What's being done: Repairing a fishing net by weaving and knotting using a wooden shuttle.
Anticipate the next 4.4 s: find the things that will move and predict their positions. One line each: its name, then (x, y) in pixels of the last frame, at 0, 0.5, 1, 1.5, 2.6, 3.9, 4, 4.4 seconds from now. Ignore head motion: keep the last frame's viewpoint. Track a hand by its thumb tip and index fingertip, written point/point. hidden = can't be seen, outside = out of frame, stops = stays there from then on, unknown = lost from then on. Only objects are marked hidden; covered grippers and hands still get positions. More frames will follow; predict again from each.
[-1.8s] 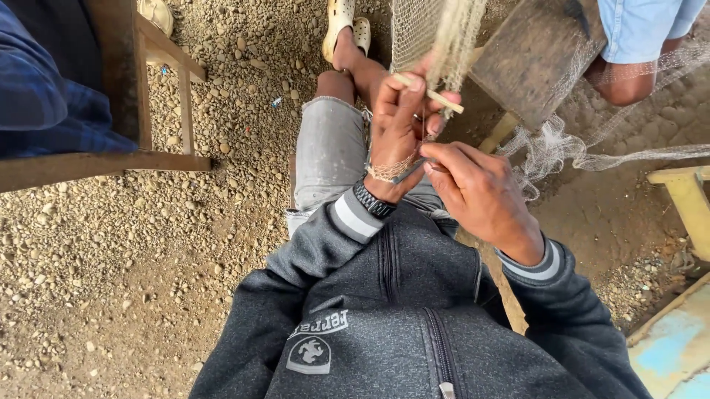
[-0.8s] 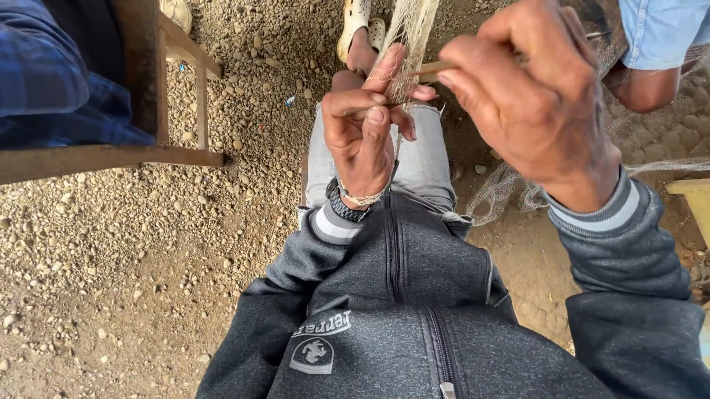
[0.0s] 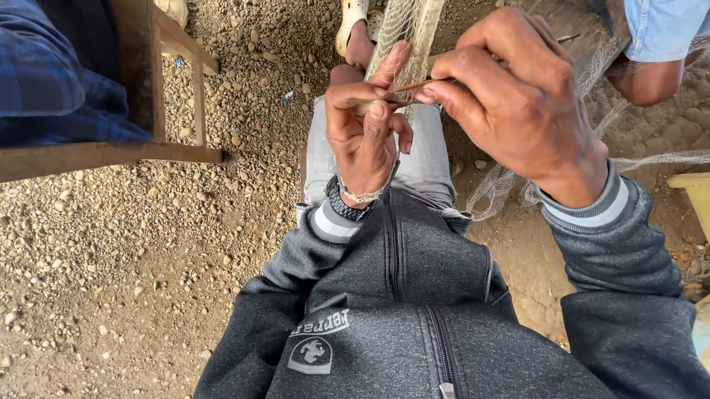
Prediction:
pointed wooden netting shuttle: (486, 63) (398, 74) (304, 211) (283, 252) (428, 31) (408, 76) (428, 65) (300, 242)
short flat wooden gauge stick: (388, 101) (371, 97) (389, 100) (385, 106) (389, 99) (377, 92) (381, 88) (396, 98)
cream fishing net: (408, 39) (388, 37) (410, 52) (404, 52) (398, 49) (396, 34) (404, 32) (412, 45)
left hand: (378, 106)/(376, 102) (367, 103)/(364, 97) (376, 98)/(379, 101) (373, 113)/(375, 106) (379, 94)/(380, 100) (381, 100)/(377, 83) (381, 111)/(383, 87) (384, 105)/(387, 97)
right hand: (416, 77)/(446, 70) (361, 88)/(372, 81) (257, 247)/(260, 245) (235, 293)/(237, 280) (424, 25)/(438, 40) (377, 85)/(358, 68) (375, 83)/(391, 78) (265, 267)/(265, 262)

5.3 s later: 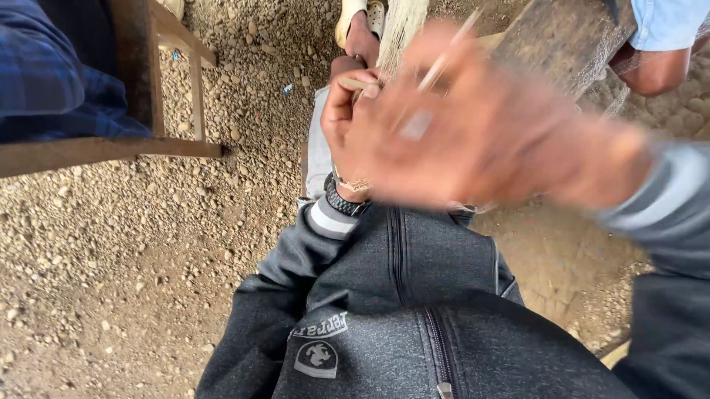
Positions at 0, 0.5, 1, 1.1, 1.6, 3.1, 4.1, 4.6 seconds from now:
pointed wooden netting shuttle: (440, 63) (432, 28) (438, 26) (442, 27) (417, 67) hidden (428, 141) (428, 117)
short flat wooden gauge stick: (372, 90) (383, 92) (389, 94) (390, 94) (380, 91) (387, 84) (382, 87) (380, 81)
left hand: (373, 89)/(373, 89) (372, 89)/(375, 92) (378, 89)/(378, 91) (379, 88)/(378, 92) (383, 99)/(384, 90) (372, 81)/(377, 81) (372, 88)/(378, 85) (375, 82)/(375, 78)
right hand: (355, 128)/(371, 139) (446, 1)/(439, 36) (448, 3)/(432, 40) (445, 8)/(428, 38) (376, 94)/(361, 73) (281, 228)/(265, 224) (412, 125)/(409, 116) (412, 98)/(404, 84)

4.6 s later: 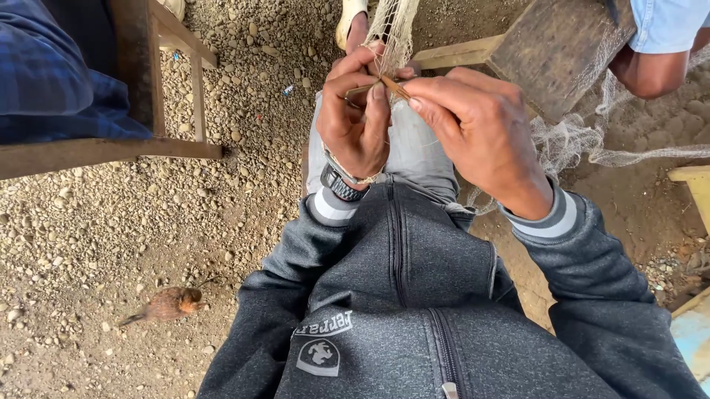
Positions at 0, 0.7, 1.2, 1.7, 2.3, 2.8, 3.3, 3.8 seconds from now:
pointed wooden netting shuttle: (427, 120) (385, 51) (377, 44) (395, 44) (422, 45) (502, 42) hidden hidden
short flat wooden gauge stick: (379, 84) (365, 52) (368, 53) (384, 65) (377, 68) (393, 71) stops
cream fishing net: (393, 33) outside outside (397, 58) (405, 10) (409, 19) stops
left hand: (375, 85)/(375, 82) (363, 54)/(360, 47) (367, 59)/(365, 57) (379, 61)/(380, 62) (375, 69)/(377, 65) (382, 69)/(387, 68) stops
right hand: (412, 101)/(404, 87) (361, 17)/(381, 22) (349, 15)/(368, 24) (365, 30)/(383, 29) (411, 62)/(414, 62) (441, 54)/(429, 47) (577, 15)/(520, 8) (667, 62)/(593, 42)

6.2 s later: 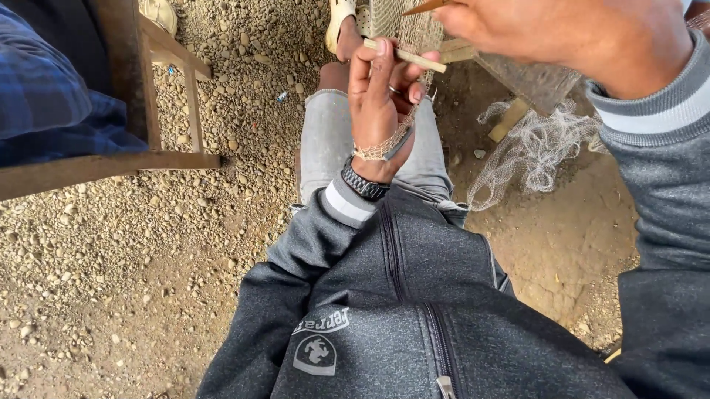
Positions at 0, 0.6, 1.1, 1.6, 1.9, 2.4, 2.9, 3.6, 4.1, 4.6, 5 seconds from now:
pointed wooden netting shuttle: hidden hidden (506, 86) (475, 73) (475, 70) (426, 55) (307, 220) (364, 203) (418, 30) (436, 49) (405, 65)
short flat wooden gauge stick: (405, 55) (451, 76) (401, 102) (395, 104) (396, 104) (379, 87) (389, 94) (394, 95) (394, 95) (386, 89) (382, 84)
cream fishing net: (408, 31) (452, 32) (398, 38) (400, 41) (402, 44) (392, 18) (404, 36) (397, 37) (390, 35) (384, 30) (388, 16)
left hand: (385, 49)/(388, 56) (440, 76)/(440, 75) (396, 109)/(399, 102) (392, 112)/(393, 106) (393, 110)/(392, 102) (380, 94)/(382, 87) (378, 96)/(379, 95) (380, 96)/(382, 99) (384, 90)/(383, 93) (375, 88)/(376, 87) (374, 94)/(372, 79)

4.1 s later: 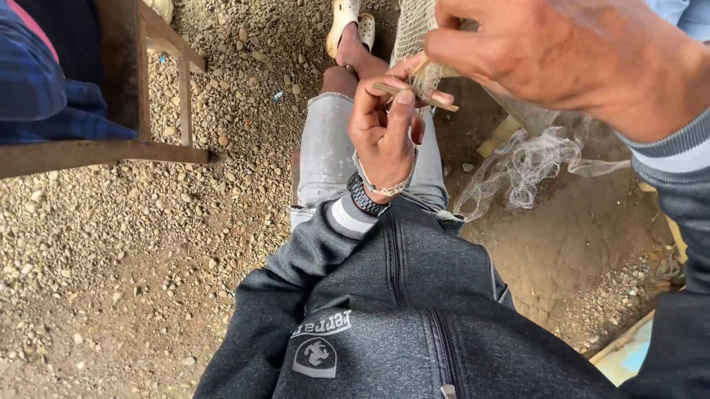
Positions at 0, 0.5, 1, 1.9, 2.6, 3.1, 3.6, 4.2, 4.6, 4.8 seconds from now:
pointed wooden netting shuttle: (449, 35) (464, 56) (437, 68) (332, 234) (316, 280) (468, 64) (453, 59) (455, 60) (450, 67) (432, 74)
short flat wooden gauge stick: (415, 98) (408, 91) (406, 86) (389, 98) (381, 123) (387, 98) (397, 106) (399, 105) (391, 96) (385, 98)
cream fishing net: (417, 39) (412, 33) (419, 20) (407, 39) (406, 55) (404, 47) (402, 51) (407, 53) (403, 44) (400, 38)
left hand: (406, 92)/(404, 96) (397, 89)/(398, 89) (398, 96)/(395, 80) (377, 102)/(381, 95) (382, 126)/(383, 116) (378, 97)/(380, 96) (382, 102)/(384, 104) (385, 103)/(386, 102) (379, 93)/(379, 95) (383, 98)/(380, 89)
right hand: (449, 28)/(484, 48) (432, 56)/(436, 55) (399, 86)/(390, 62) (241, 276)/(248, 273) (276, 302)/(256, 314) (416, 68)/(393, 86) (436, 29)/(442, 65) (441, 40)/(432, 68) (431, 66)/(434, 54) (391, 94)/(379, 76)

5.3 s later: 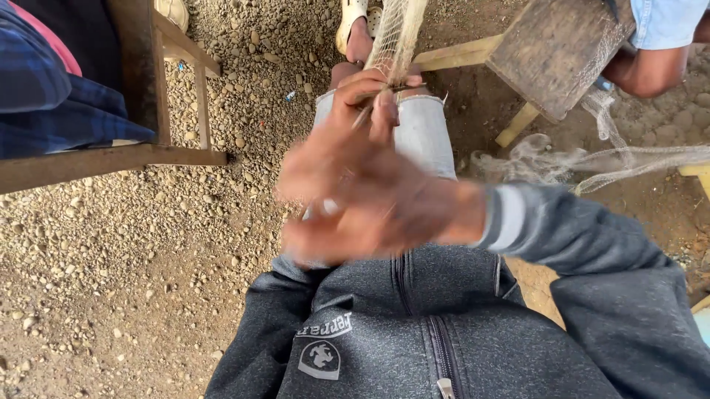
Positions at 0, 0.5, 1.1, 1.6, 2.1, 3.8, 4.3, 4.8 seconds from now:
pointed wooden netting shuttle: (327, 183) (312, 273) (312, 239) (411, 119) (415, 127) hidden hidden (410, 56)
short flat wooden gauge stick: (372, 105) (381, 123) (375, 95) (370, 73) (376, 74) (374, 66) (386, 82) (374, 72)
cream fishing net: (397, 39) (395, 58) (401, 49) (387, 32) (393, 35) (372, 29) (390, 20) (411, 9)
left hand: (385, 91)/(381, 86) (374, 128)/(372, 119) (380, 103)/(382, 103) (360, 74)/(362, 71) (365, 76)/(369, 72) (381, 65)/(383, 59) (393, 84)/(398, 78) (394, 78)/(389, 67)
right hand: (281, 220)/(305, 218) (281, 284)/(278, 291) (288, 262)/(263, 253) (402, 99)/(402, 84) (403, 108)/(398, 101) unknown

